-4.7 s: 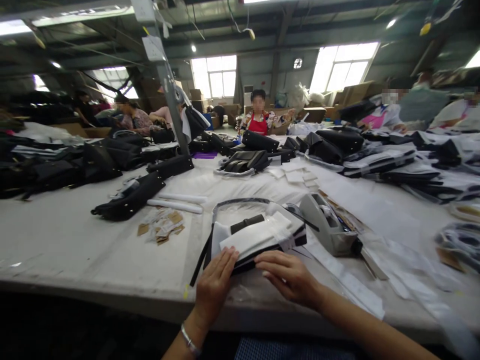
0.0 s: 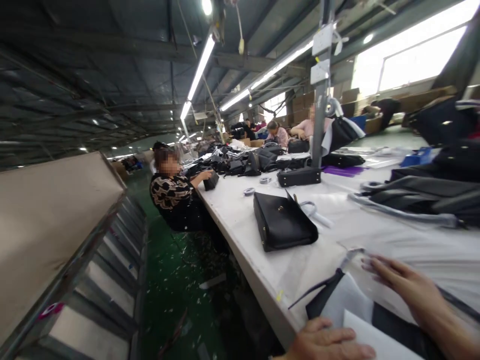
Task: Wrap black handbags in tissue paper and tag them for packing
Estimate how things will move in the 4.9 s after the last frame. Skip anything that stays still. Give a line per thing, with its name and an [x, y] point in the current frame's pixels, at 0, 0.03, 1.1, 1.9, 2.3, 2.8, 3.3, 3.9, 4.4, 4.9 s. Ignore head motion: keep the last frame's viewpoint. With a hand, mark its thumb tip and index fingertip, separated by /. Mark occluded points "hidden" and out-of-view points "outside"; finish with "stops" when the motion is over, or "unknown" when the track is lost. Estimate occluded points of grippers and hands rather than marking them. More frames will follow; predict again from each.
black handbag wrapped in white tissue: [374, 331] [374, 331] outside [390, 348] [389, 349] [396, 355] outside outside outside outside
long white tissue strip: [353, 260] [356, 259] [351, 282] [364, 276] [361, 277] [354, 262] [356, 311] [351, 343] [367, 340] [359, 331]
right hand: [370, 260]/[367, 258] [370, 260]/[367, 257] [366, 285]/[357, 270] [374, 269]/[376, 277] [361, 267]/[371, 274] [357, 242]/[363, 249] [373, 325]/[345, 300] outside/[340, 335] [375, 331]/[371, 337] [354, 302]/[351, 307]

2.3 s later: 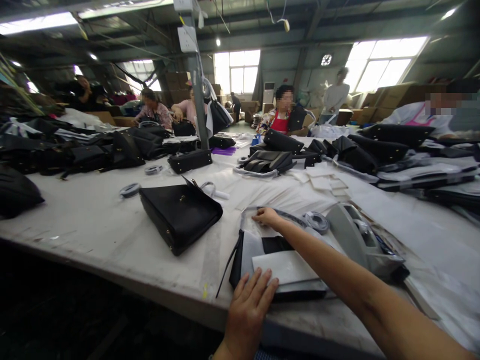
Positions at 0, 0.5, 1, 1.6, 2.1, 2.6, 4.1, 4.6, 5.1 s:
black handbag wrapped in white tissue: [279, 265] [282, 265] [296, 267] [296, 264] [295, 263] [286, 264] [294, 270] stops
long white tissue strip: [253, 226] [249, 219] [262, 257] [265, 282] [271, 271] [264, 266] outside outside [282, 348]
left hand: [260, 298]/[278, 281] [264, 297]/[278, 281] [259, 302]/[278, 280] [263, 294]/[257, 274] [258, 294]/[272, 279] [259, 293]/[272, 280] [260, 295]/[275, 281] [258, 297]/[275, 282] [261, 299]/[278, 286]
right hand: [251, 219]/[256, 220] [248, 203]/[251, 206] [270, 257]/[255, 254] [274, 285]/[258, 282] [273, 261]/[271, 265] [256, 247]/[254, 252] outside outside outside

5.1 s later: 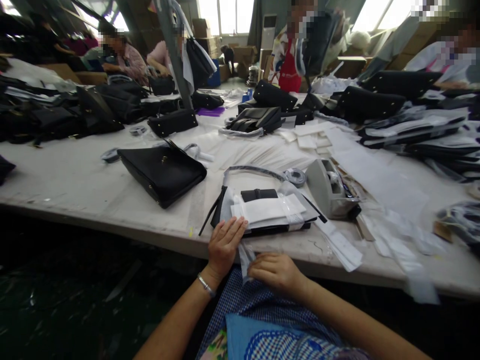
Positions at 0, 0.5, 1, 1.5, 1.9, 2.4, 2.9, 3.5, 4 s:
long white tissue strip: [245, 260] [248, 264] [245, 217] [241, 215] [244, 217] [240, 215] stops
piece of clear tape: hidden hidden hidden hidden hidden hidden hidden [356, 217] [368, 216]
left hand: [235, 234]/[248, 223] [237, 233]/[248, 223] [235, 233]/[242, 228] [234, 232]/[241, 224] [232, 231]/[241, 216] stops
right hand: [254, 277]/[248, 279] [261, 278]/[250, 280] [243, 209]/[240, 210] [238, 207]/[237, 206] [241, 205]/[240, 204] [339, 180]/[343, 188] [349, 170]/[347, 179] [356, 213]/[353, 220] [373, 228]/[361, 223]

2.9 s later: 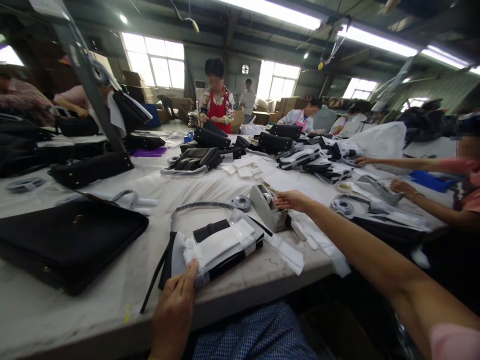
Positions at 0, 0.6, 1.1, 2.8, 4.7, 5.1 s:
right hand: [274, 190]/[275, 197] [287, 222]/[289, 228] [299, 230]/[292, 229] unknown

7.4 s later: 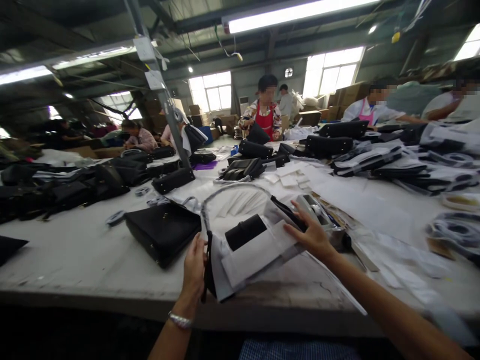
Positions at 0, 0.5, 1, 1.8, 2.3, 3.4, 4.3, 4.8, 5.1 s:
black handbag wrapped in white tissue: [251, 250] [256, 263] [276, 262] [263, 284] [267, 296] [258, 262] [253, 271] [257, 264] [258, 263]
coiled strap in plastic wrap: hidden hidden hidden [246, 222] [244, 214] [230, 214] [242, 219] [236, 214] [238, 215]
brown paper tag strip: hidden hidden hidden hidden hidden [356, 242] [280, 250] [341, 251] [333, 265]
left hand: [202, 237]/[200, 234] [201, 215]/[220, 226] [252, 228]/[250, 255] [260, 216]/[258, 212] [261, 223]/[257, 226] [236, 213]/[237, 217] [258, 222]/[254, 231] [250, 217]/[244, 226] [251, 214]/[244, 225]
right hand: [286, 224]/[293, 202] [297, 215]/[287, 214] [276, 207]/[279, 206] [255, 241]/[255, 231] [243, 244]/[245, 231] [356, 248]/[363, 252] [281, 252]/[280, 256] [339, 252]/[336, 257] [336, 266]/[332, 269]

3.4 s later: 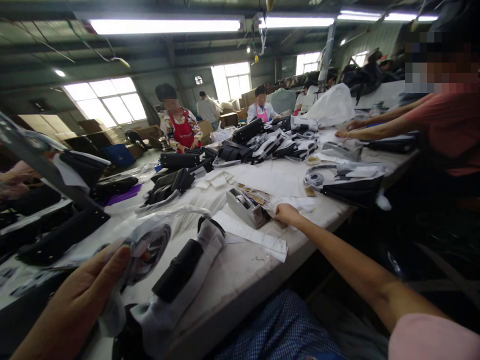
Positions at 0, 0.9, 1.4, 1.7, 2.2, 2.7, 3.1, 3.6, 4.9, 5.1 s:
black handbag wrapped in white tissue: [179, 285] [159, 305] [165, 293] [166, 292] [159, 305] [149, 318] [154, 305] [152, 311] [156, 313] [166, 300]
coiled strap in plastic wrap: [146, 248] [163, 246] [152, 245] [156, 244] [164, 248] [188, 236] [194, 227] [194, 221] [176, 240] [184, 233]
brown paper tag strip: [271, 212] [198, 259] [260, 226] [260, 239] [189, 260] [170, 262] [141, 250] [134, 250] [140, 259] [155, 260]
left hand: [131, 251]/[143, 251] [149, 251]/[161, 259] [139, 250]/[148, 258] [139, 247]/[148, 258] [148, 252]/[154, 267] [160, 264]/[168, 250] [161, 266]/[158, 239] [151, 263]/[99, 238] [139, 265]/[147, 255] [141, 277]/[145, 246]
right hand: [273, 217]/[277, 217] [194, 262]/[202, 264] [258, 228]/[258, 232] [262, 238]/[261, 243] [189, 263]/[194, 266] [174, 255]/[168, 254] [156, 254]/[162, 247] [152, 258]/[160, 251] [148, 260]/[156, 256] [146, 264]/[158, 256]

